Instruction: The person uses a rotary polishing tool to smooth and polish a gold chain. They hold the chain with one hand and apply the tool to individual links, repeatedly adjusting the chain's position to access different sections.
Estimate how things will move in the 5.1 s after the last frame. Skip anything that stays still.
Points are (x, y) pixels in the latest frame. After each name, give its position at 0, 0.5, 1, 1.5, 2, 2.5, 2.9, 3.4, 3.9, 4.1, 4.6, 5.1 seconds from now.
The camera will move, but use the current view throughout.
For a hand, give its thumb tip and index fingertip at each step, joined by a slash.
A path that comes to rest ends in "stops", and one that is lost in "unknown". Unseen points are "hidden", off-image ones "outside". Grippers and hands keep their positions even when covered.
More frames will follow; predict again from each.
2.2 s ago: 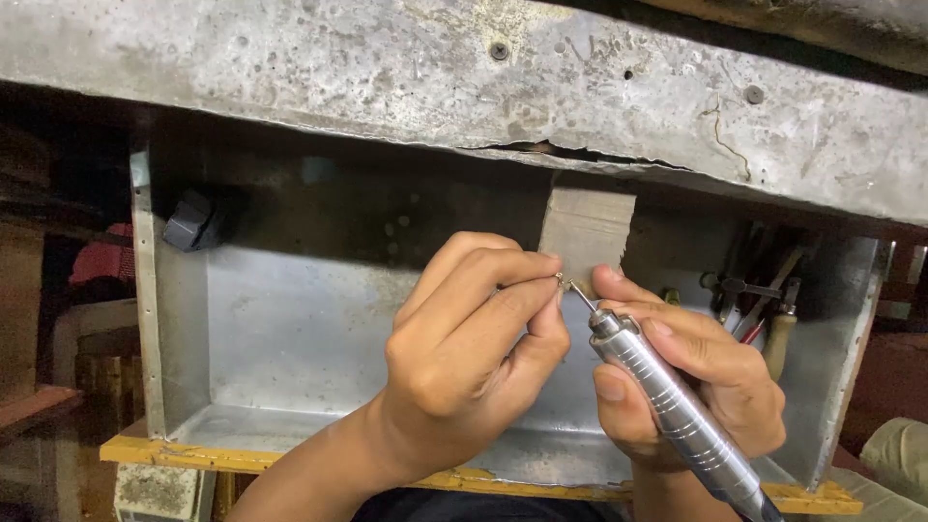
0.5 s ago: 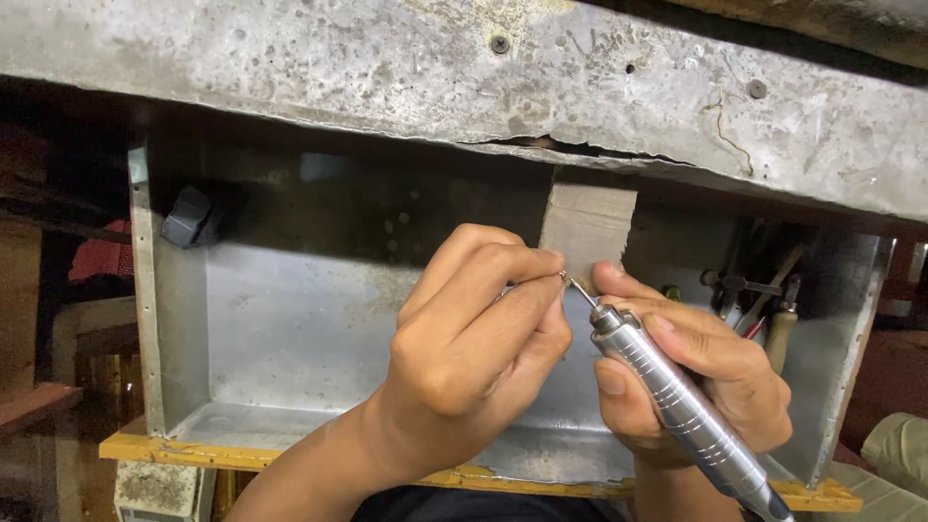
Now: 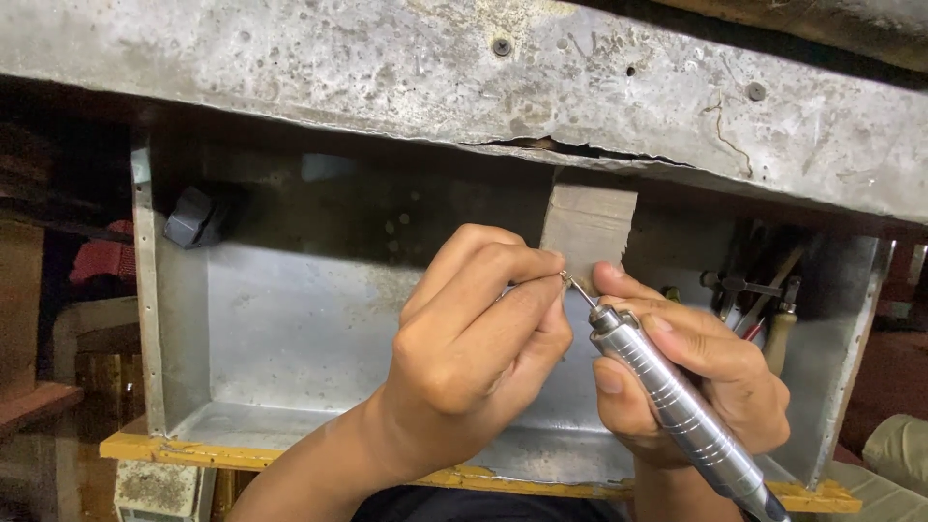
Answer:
silver rotary polishing tool: (676, 402) (677, 402) (677, 402) (678, 402) (739, 437) (677, 418) (706, 419) (707, 418) (783, 401) (780, 383) (677, 414) (667, 404)
thin gold chain: (563, 276) (563, 276) (563, 275) (563, 277) (553, 295) (578, 376) (595, 367) (599, 377) (560, 353) (542, 306) (555, 277) (557, 279)
left hand: (552, 280)/(552, 293) (552, 280)/(552, 293) (555, 281)/(549, 297) (555, 283)/(547, 300) (551, 294)/(545, 312) (569, 378)/(580, 377) (566, 373)/(570, 377) (576, 390)/(586, 399) (550, 353)/(558, 371) (537, 313)/(542, 322) (545, 279)/(559, 279) (544, 288)/(559, 276)
right hand: (605, 367)/(655, 331) (603, 368)/(652, 332) (604, 365)/(654, 328) (604, 366)/(654, 327) (687, 399)/(719, 372) (576, 366)/(570, 353) (616, 363)/(616, 355) (617, 359)/(611, 350) (742, 316)/(733, 285) (790, 373)/(784, 322) (606, 385)/(659, 330) (598, 373)/(643, 334)

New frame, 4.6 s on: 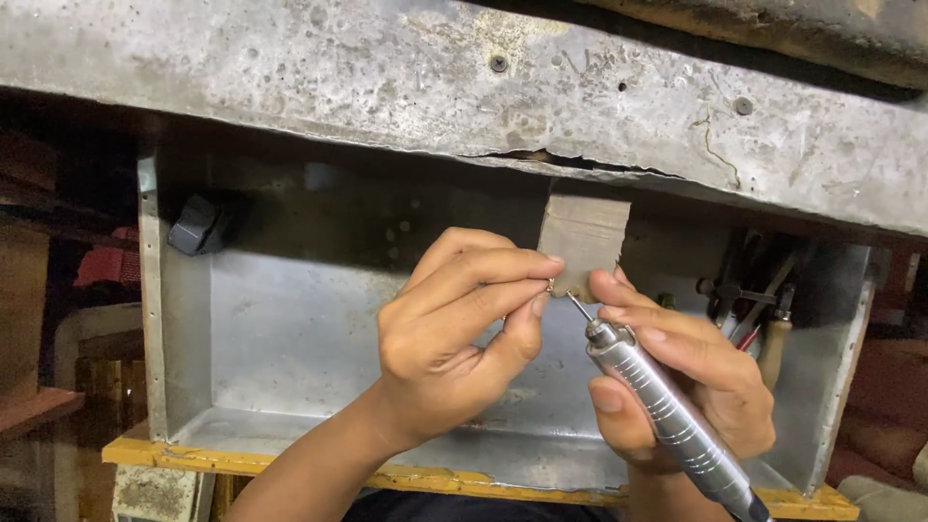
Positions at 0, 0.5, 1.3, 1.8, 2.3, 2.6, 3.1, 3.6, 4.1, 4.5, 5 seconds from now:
silver rotary polishing tool: (670, 418) (660, 409) (658, 404) (659, 405) (661, 405) (661, 406) (663, 407) (664, 407) (665, 407) (696, 421) (669, 424)
thin gold chain: (551, 284) (553, 286) (554, 284) (558, 286) (559, 285) (559, 286) (561, 285) (561, 284) (561, 285) (556, 287) (585, 379)
left hand: (541, 287)/(554, 286) (540, 295)/(555, 284) (541, 300)/(549, 292) (544, 288)/(550, 290) (546, 287)/(553, 286) (547, 287)/(554, 286) (548, 287)/(551, 287) (548, 288)/(554, 287) (547, 289)/(552, 291) (547, 288)/(552, 295) (562, 376)/(580, 384)
right hand: (601, 390)/(652, 336) (594, 378)/(637, 340) (588, 381)/(635, 341) (591, 374)/(637, 340) (589, 374)/(637, 341) (591, 375)/(637, 341) (590, 374)/(637, 342) (588, 370)/(637, 342) (589, 374)/(638, 343) (640, 394)/(683, 356) (579, 377)/(569, 346)

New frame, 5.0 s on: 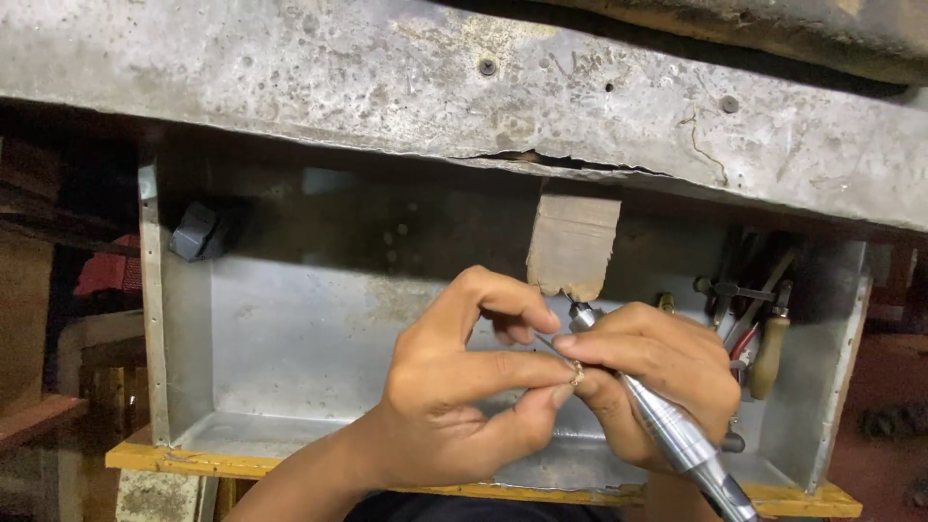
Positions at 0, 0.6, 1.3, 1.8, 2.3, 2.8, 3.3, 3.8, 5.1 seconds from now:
silver rotary polishing tool: (661, 418) (688, 413) (685, 413) (684, 411) (665, 411) (748, 394) (660, 413) (652, 408) (656, 406)
thin gold chain: (577, 374) (589, 373) (592, 382) (594, 383) (587, 393) (544, 327) (540, 289) stops
left hand: (553, 371)/(572, 379) (569, 383)/(572, 375) (570, 398)/(574, 402) (577, 395)/(579, 398) (573, 398)/(585, 407) (526, 318)/(536, 334) (528, 293)/(531, 300) stops
right hand: (572, 373)/(562, 343) (606, 367)/(611, 360) (604, 367)/(605, 360) (599, 365)/(603, 356) (591, 373)/(593, 356) (737, 352)/(757, 328) (594, 385)/(638, 334) (576, 370)/(624, 339) (578, 367)/(627, 336)

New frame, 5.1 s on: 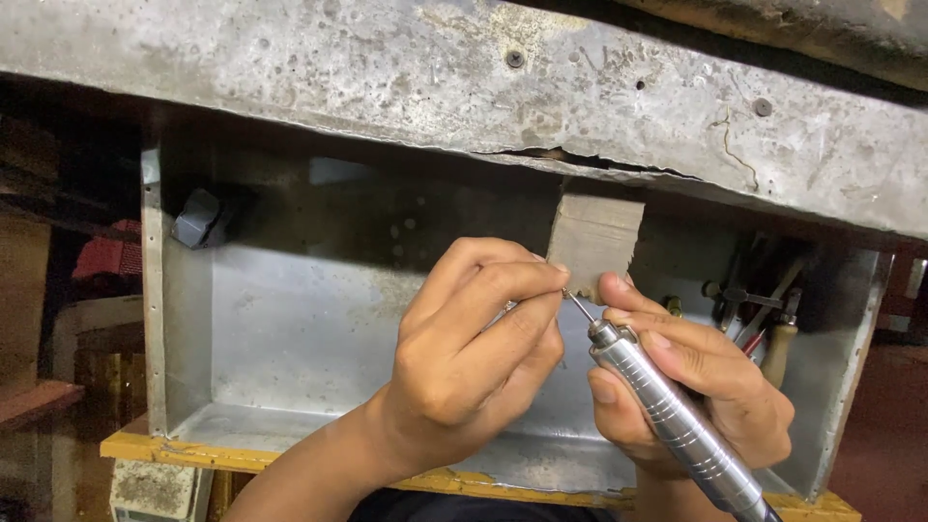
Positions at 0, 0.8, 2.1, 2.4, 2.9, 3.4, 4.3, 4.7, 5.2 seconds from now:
silver rotary polishing tool: (674, 416) (675, 416) (674, 416) (710, 435) (672, 423) (705, 427) (727, 418) (711, 413) (672, 415)
thin gold chain: (566, 293) (567, 293) (566, 293) (552, 293) (587, 384) (596, 369) (583, 366) (558, 298) (562, 290)
left hand: (551, 293)/(552, 304) (551, 291)/(553, 298) (550, 293)/(553, 300) (546, 298)/(548, 305) (574, 387)/(595, 382) (575, 381)/(582, 369) (567, 365)/(579, 380) (542, 292)/(555, 300) (543, 290)/(548, 304)
right hand: (594, 373)/(646, 343) (593, 372)/(648, 344) (588, 376)/(643, 344) (666, 407)/(699, 362) (583, 376)/(580, 342) (628, 364)/(630, 354) (662, 332)/(649, 314) (640, 371)/(709, 340) (601, 384)/(648, 347)

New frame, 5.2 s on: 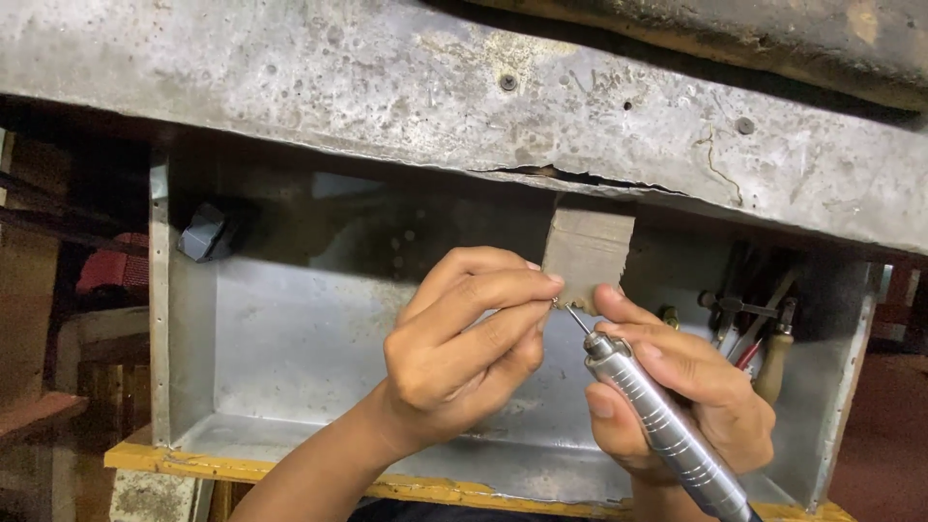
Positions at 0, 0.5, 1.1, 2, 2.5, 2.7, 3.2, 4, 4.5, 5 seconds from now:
silver rotary polishing tool: (664, 423) (664, 423) (665, 420) (666, 421) (665, 422) (665, 422) (707, 450) (689, 432) (679, 428) (659, 429)
thin gold chain: (555, 302) (558, 301) (558, 304) (560, 304) (560, 305) (560, 305) (550, 316) (591, 374) (592, 377) (586, 394)
left hand: (537, 301)/(542, 315) (536, 303)/(543, 314) (539, 305)/(545, 308) (546, 306)/(549, 306) (545, 307)/(547, 306) (545, 303)/(547, 306) (537, 317)/(548, 324) (565, 377)/(575, 383) (572, 393)/(574, 402) (578, 401)/(592, 399)
right hand: (595, 393)/(640, 357) (593, 390)/(637, 356) (592, 386)/(636, 355) (592, 384)/(639, 353) (588, 382)/(636, 353) (593, 385)/(640, 355) (664, 417)/(687, 386) (609, 367)/(610, 360) (602, 362)/(608, 356) (588, 376)/(588, 364)

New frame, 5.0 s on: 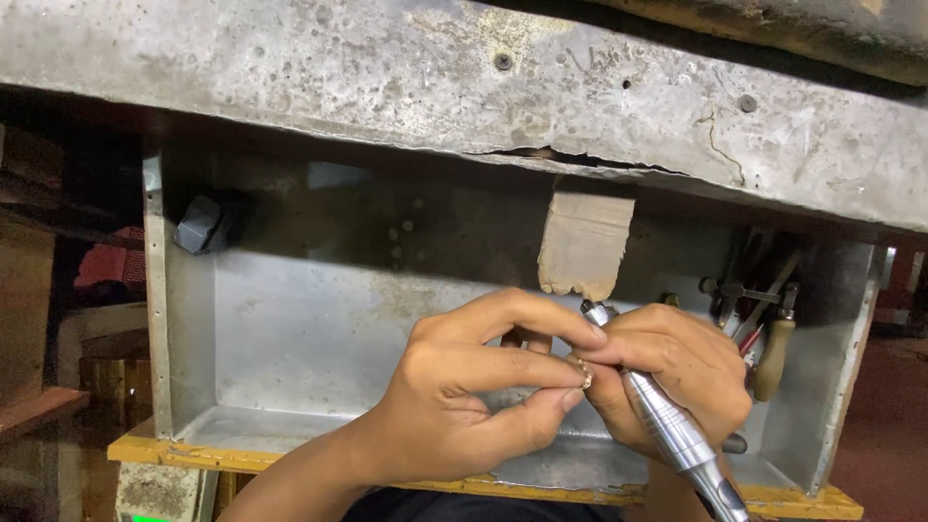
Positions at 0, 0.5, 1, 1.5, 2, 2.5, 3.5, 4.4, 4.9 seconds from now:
silver rotary polishing tool: (660, 412) (745, 395) (670, 413) stops
thin gold chain: (586, 378) (562, 337) (551, 289) (555, 285) stops
left hand: (577, 384)/(592, 382) (553, 339)/(558, 350) (540, 295)/(540, 297) (543, 296)/(545, 294) (546, 294)/(543, 297) (547, 292)/(543, 299) (549, 289)/(548, 305) stops
right hand: (588, 360)/(588, 349) (727, 360)/(749, 330) (603, 389)/(646, 339) (599, 375)/(641, 336) (594, 372)/(639, 336) stops

